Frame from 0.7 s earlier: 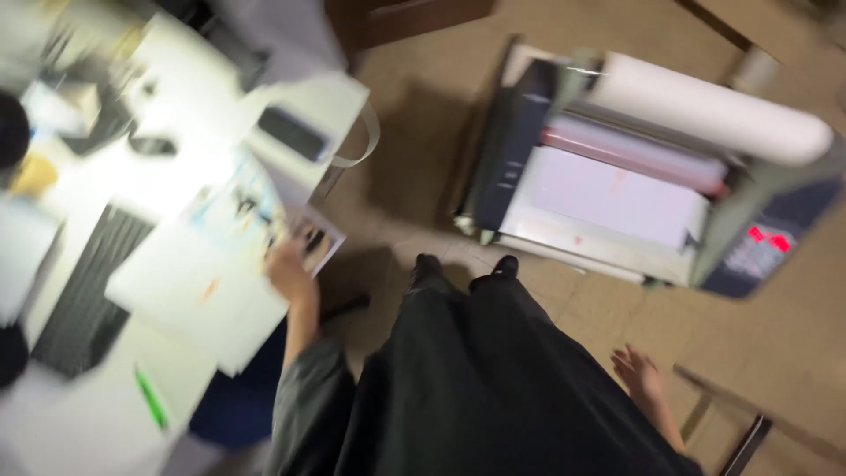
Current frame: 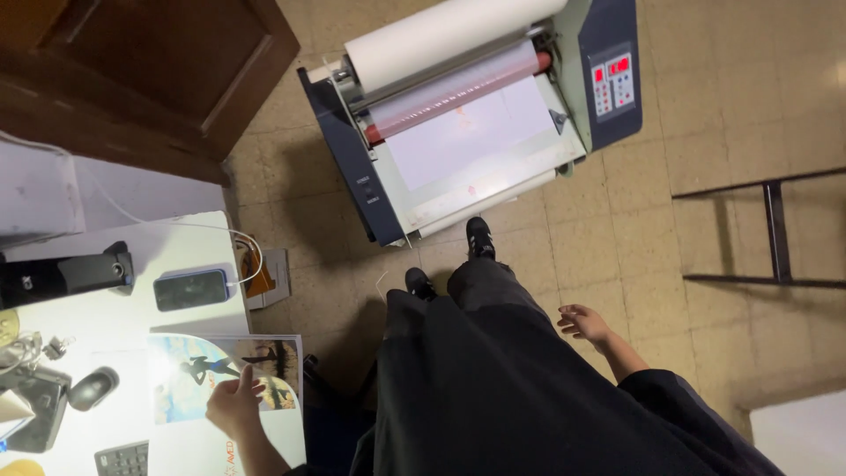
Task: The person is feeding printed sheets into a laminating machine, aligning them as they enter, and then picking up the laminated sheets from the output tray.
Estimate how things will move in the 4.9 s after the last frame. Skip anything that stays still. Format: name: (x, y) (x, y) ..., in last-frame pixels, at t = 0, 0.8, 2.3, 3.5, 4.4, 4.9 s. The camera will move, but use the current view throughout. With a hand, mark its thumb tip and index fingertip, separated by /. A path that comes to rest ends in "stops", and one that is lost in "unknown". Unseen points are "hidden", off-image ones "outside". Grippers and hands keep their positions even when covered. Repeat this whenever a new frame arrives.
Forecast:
printed sheet with silhouette picture and orange logo: (218, 416) (231, 405) (252, 408) stops
left hand: (247, 366)/(254, 382) (279, 330)/(295, 337) (449, 298)/(452, 305) (458, 303)/(464, 307) (460, 312)/(464, 316) (462, 315)/(466, 319)
right hand: (564, 310)/(558, 311) (608, 230)/(632, 209) (612, 113)/(635, 87) stops

